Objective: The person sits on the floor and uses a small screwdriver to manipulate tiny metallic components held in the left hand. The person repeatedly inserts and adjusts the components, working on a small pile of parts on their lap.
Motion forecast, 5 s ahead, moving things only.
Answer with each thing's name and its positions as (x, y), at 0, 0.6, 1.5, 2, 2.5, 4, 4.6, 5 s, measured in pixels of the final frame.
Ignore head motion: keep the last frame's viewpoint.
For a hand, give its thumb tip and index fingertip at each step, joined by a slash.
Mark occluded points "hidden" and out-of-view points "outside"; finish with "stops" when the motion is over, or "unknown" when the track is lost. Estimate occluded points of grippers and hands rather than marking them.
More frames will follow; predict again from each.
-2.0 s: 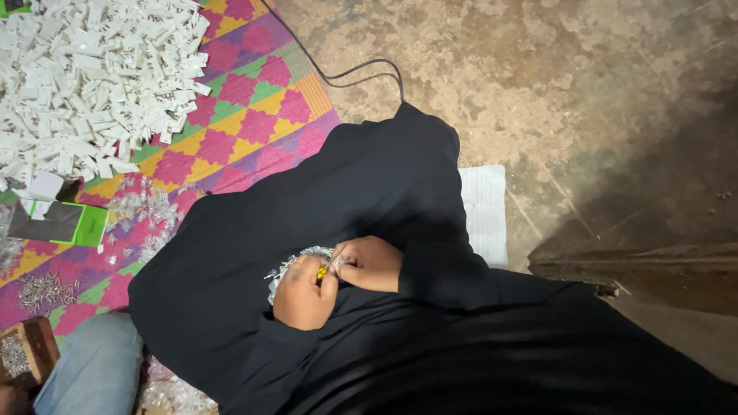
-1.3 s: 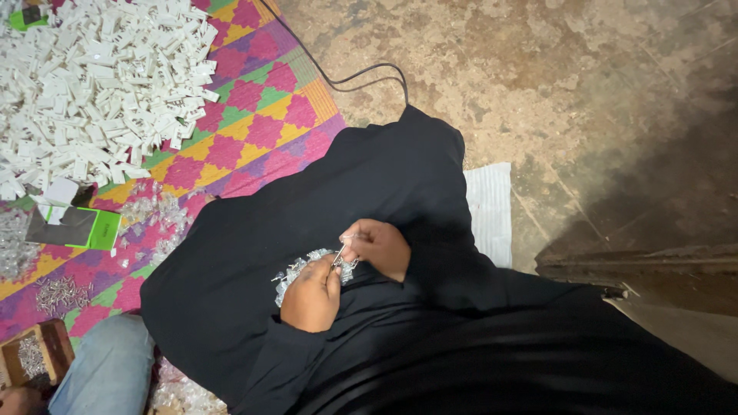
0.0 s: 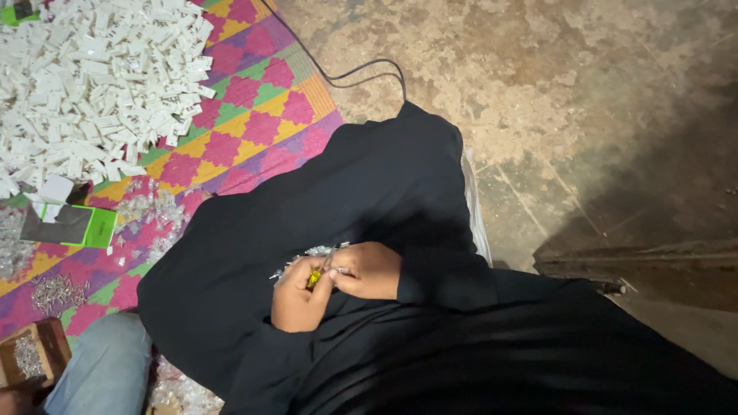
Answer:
small yellow-handled screwdriver: (319, 271) (323, 267) (316, 268) (313, 262) (310, 271) (301, 249) (306, 261) (316, 264)
left hand: (331, 275)/(324, 266) (322, 278)/(320, 270) (322, 276)/(316, 271) (310, 275)/(305, 277) (317, 280)/(312, 266) (310, 262)/(308, 261) (322, 265)/(322, 264) (328, 270)/(328, 269)
right hand: (332, 277)/(334, 274) (338, 268)/(336, 274) (339, 262)/(338, 266) (340, 271)/(342, 273) (340, 261)/(339, 263) (343, 308)/(328, 306) (341, 264)/(342, 267) (344, 263)/(345, 267)

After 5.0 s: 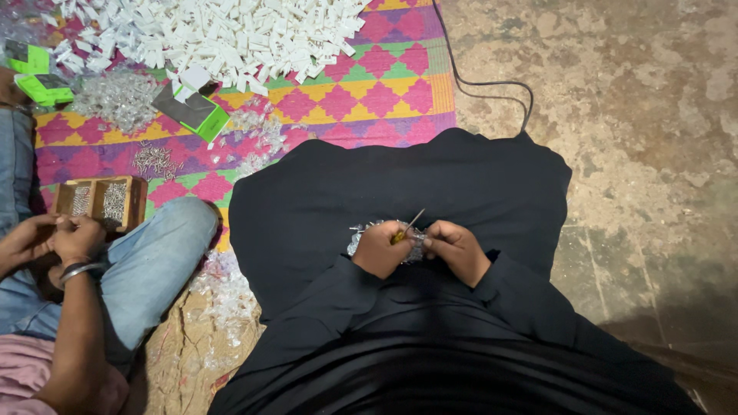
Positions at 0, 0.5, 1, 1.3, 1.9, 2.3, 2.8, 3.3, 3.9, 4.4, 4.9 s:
left hand: (413, 239)/(412, 240) (411, 239)/(409, 234) (415, 238)/(411, 236) (413, 239)/(410, 236) (414, 240)/(416, 235) (413, 238)/(413, 232) (413, 235)/(411, 229) (413, 246)/(411, 235) (407, 240)/(405, 234) (411, 250)/(408, 236) (401, 244)/(393, 240)
right hand: (427, 241)/(427, 245) (422, 241)/(417, 239) (426, 236)/(423, 239) (423, 239)/(418, 240) (441, 216)/(437, 225) (429, 221)/(429, 223) (428, 225)/(421, 230) (421, 252)/(421, 254) (421, 245)/(421, 249) (417, 251)/(420, 253) (416, 252)/(421, 256)

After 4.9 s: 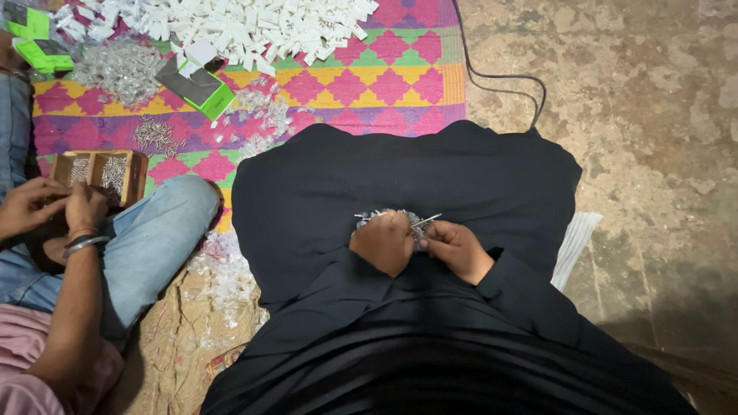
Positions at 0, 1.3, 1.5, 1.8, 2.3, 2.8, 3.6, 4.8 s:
small yellow-handled screwdriver: (416, 224) (412, 230) (413, 229) (414, 227) (209, 176) (411, 215) (405, 209) (431, 230)
left hand: (408, 233)/(400, 229) (414, 235)/(410, 233) (414, 236)/(410, 232) (414, 236)/(409, 234) (219, 183)/(210, 186) (407, 223)/(400, 223) (413, 220)/(415, 216) (423, 233)/(420, 231)
right hand: (422, 242)/(427, 247) (426, 234)/(423, 228) (423, 240)/(421, 235) (422, 243)/(420, 240) (426, 255)/(419, 251) (424, 285)/(396, 277) (432, 229)/(430, 229) (435, 236)/(429, 232)

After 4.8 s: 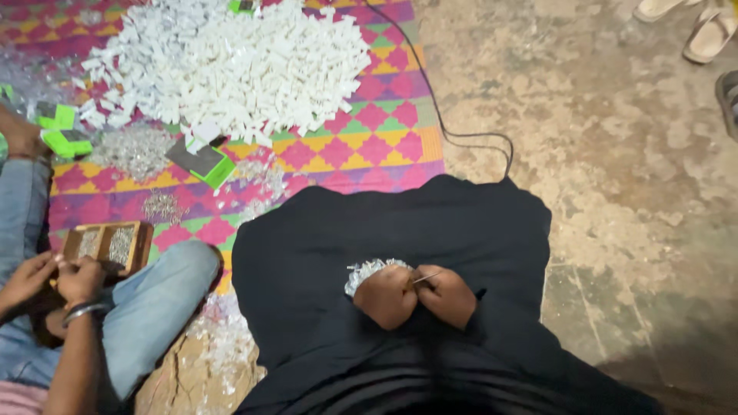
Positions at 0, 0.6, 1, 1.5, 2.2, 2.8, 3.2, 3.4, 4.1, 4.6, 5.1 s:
small yellow-handled screwdriver: (415, 281) (412, 278) (414, 271) (417, 274) (409, 266) (382, 251) (402, 276) (400, 273) (398, 277) (387, 272) (398, 279)
left hand: (408, 285)/(405, 283) (413, 284)/(403, 279) (402, 275)/(404, 270) (164, 223)/(171, 215) (374, 253)/(368, 255) (375, 256)/(370, 260) (400, 285)/(399, 276) (404, 281)/(396, 278) (399, 283)/(398, 278) (388, 278)/(385, 275) (399, 286)/(398, 283)
right hand: (419, 287)/(413, 284) (424, 277)/(418, 278) (436, 259)/(430, 261) (428, 264)/(427, 265) (415, 266)/(415, 258) (405, 307)/(407, 309) (410, 294)/(416, 294) (410, 292)/(413, 292) (412, 286)/(408, 289) (409, 289)/(410, 290) (409, 290)/(406, 283)

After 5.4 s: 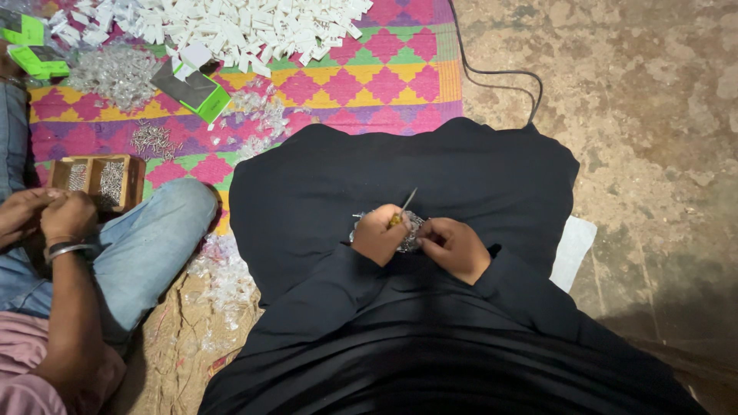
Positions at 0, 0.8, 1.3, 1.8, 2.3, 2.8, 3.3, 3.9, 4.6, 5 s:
small yellow-handled screwdriver: (400, 212) (408, 222) (402, 216) (409, 222) (407, 218) (229, 170) (403, 210) (407, 215) (404, 213) (413, 220)
left hand: (407, 223)/(409, 223) (415, 231)/(415, 233) (412, 224)/(410, 225) (416, 230)/(412, 228) (409, 227)/(407, 222) (230, 183)/(223, 184) (393, 218)/(393, 216) (417, 223)/(416, 225) (413, 219)/(414, 222) (421, 228)/(419, 230)
right hand: (420, 243)/(418, 240) (421, 245)/(422, 246) (422, 241)/(422, 236) (428, 228)/(423, 232) (424, 234)/(421, 233) (427, 235)/(425, 227) (448, 215)/(446, 215) (430, 229)/(426, 224) (431, 230)/(429, 227) (426, 234)/(422, 235)

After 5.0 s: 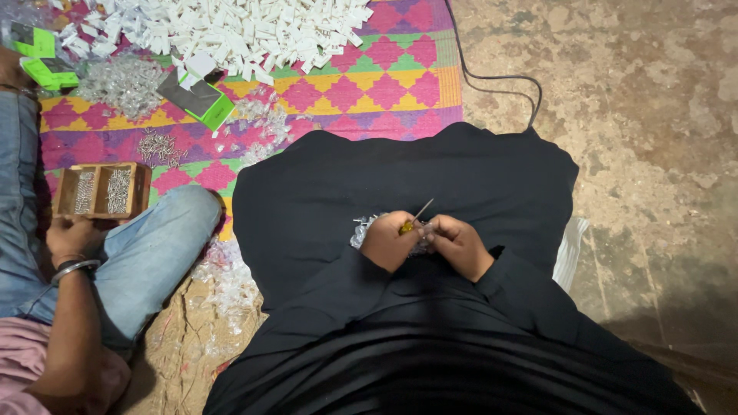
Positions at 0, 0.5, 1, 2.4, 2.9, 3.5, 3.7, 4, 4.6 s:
small yellow-handled screwdriver: (413, 221) (422, 228) (425, 227) (411, 232) (411, 225) (406, 225) (407, 224) (289, 156) (400, 226)
left hand: (420, 229)/(419, 231) (426, 234)/(421, 224) (420, 235)/(429, 226) (413, 239)/(412, 233) (412, 234)/(409, 232) (405, 231)/(401, 228) (404, 228)/(402, 224) (286, 166)/(284, 163) (393, 228)/(391, 224)
right hand: (426, 236)/(422, 236) (433, 231)/(427, 235) (448, 213)/(440, 216) (418, 249)/(418, 249) (427, 242)/(423, 245) (430, 239)/(431, 242) (425, 238)/(425, 235) (418, 252)/(412, 245) (422, 275)/(405, 266)

